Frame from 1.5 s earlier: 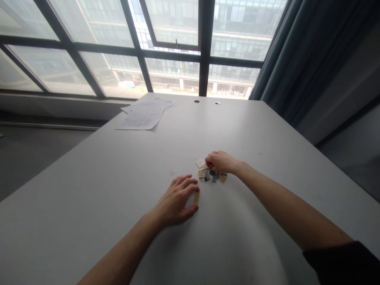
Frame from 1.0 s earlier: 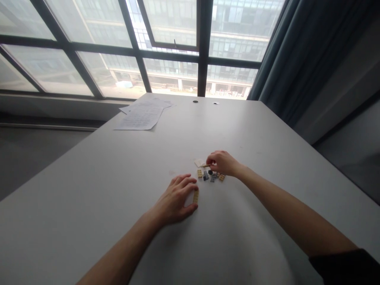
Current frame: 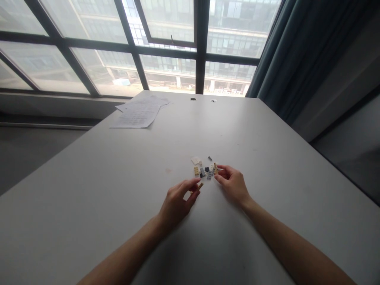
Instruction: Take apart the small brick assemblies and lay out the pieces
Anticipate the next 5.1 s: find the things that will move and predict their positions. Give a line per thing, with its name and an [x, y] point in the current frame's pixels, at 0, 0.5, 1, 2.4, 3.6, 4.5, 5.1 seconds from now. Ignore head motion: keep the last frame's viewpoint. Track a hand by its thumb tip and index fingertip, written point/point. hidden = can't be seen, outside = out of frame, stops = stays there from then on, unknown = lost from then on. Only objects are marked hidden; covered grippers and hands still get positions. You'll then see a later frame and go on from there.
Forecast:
thin tan strip plate: [200, 186] [203, 189] [204, 192] [188, 175] [189, 197] [183, 187] [188, 195]
small white brick piece: [216, 169] [226, 157] stops
left hand: [197, 191]/[199, 182] [198, 192]/[202, 189] [199, 193]/[198, 194] [185, 182]/[183, 183] [191, 205]/[192, 190] [180, 191]/[178, 193] [186, 204]/[191, 186]
right hand: [215, 176]/[215, 168] [207, 187]/[206, 193] [210, 186]/[209, 201] [204, 195]/[200, 189] [198, 210]/[191, 205] stops

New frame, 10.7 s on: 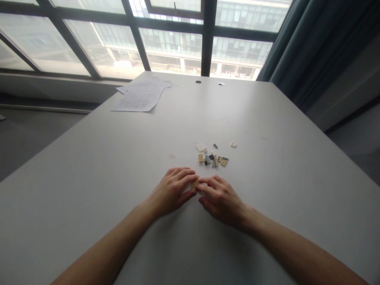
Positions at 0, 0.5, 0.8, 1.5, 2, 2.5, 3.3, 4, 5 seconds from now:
tan 2x4 plate: [201, 158] [201, 158] [201, 158] [207, 161] [219, 179] [221, 179] [217, 179] [219, 186] hidden
left hand: [195, 190]/[198, 179] [195, 190]/[199, 178] [195, 191]/[198, 178] [194, 190]/[197, 173] [209, 191]/[211, 179] [216, 182]/[218, 180] [209, 178]/[212, 176] [214, 188]/[219, 183] [216, 188]/[218, 186]
right hand: [202, 198]/[195, 191] [208, 186]/[202, 178] [206, 165]/[202, 155] [209, 166]/[207, 158] [227, 174]/[216, 178] [226, 176]/[218, 188] [219, 186]/[222, 179] [218, 187]/[222, 189] [222, 180]/[221, 180]

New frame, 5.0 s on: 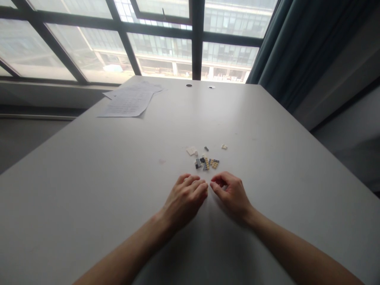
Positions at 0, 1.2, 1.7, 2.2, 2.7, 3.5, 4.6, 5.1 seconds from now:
narrow gray brick: [198, 162] [219, 182] [214, 189] [212, 193] [210, 195] [212, 192] [215, 187] [213, 190]
left hand: [206, 191]/[209, 189] [207, 194]/[210, 189] [207, 195]/[212, 188] [206, 195]/[213, 191] [213, 200]/[207, 197] [208, 197]/[207, 199] stops
right hand: [213, 183]/[212, 183] [217, 188]/[217, 177] [217, 193]/[210, 185] [213, 196]/[213, 192] [214, 193]/[215, 197] [213, 194]/[214, 189] [218, 186]/[221, 190] [214, 189]/[217, 193]

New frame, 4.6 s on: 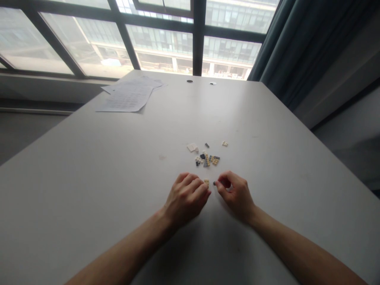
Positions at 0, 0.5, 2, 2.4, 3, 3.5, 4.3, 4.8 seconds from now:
tan 2x4 plate: [207, 183] [207, 183] [207, 184] [206, 184] [206, 184] [206, 184] [200, 184] [196, 183]
narrow gray brick: [216, 184] [213, 186] [211, 183] [210, 185] [210, 184] [210, 184] [203, 184] [200, 183]
left hand: [209, 191]/[207, 192] [210, 191]/[207, 194] [205, 188]/[206, 181] [206, 188]/[206, 182] [199, 182]/[203, 173] [181, 177]/[192, 169] [179, 168]/[183, 168] [180, 166]/[183, 167]
right hand: [219, 183]/[221, 187] [215, 185]/[218, 189] [213, 187]/[212, 179] [212, 190]/[208, 178] [211, 191]/[209, 175] [211, 191]/[209, 176] [204, 190]/[203, 178] [201, 192]/[201, 176]

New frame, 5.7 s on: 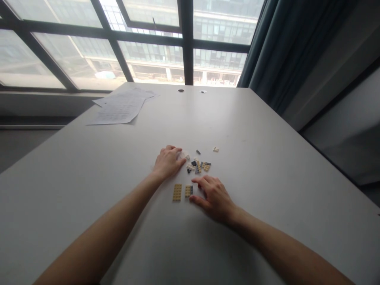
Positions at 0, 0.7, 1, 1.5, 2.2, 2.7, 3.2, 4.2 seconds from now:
white square plate: [183, 155] [185, 154] [185, 153] [183, 155] [207, 179] [216, 187] [211, 194] [206, 193]
left hand: [185, 159]/[182, 151] [186, 155]/[186, 155] [184, 156]/[186, 149] [182, 157]/[185, 152] [205, 183]/[210, 176] [212, 199]/[216, 196] [211, 200]/[210, 194] [203, 202]/[206, 187]
right hand: [190, 198]/[192, 184] [192, 197]/[192, 185] [192, 197]/[192, 185] [194, 193]/[193, 183] [219, 174]/[217, 170] [220, 186]/[216, 185] [214, 198]/[210, 186] [211, 198]/[209, 187]

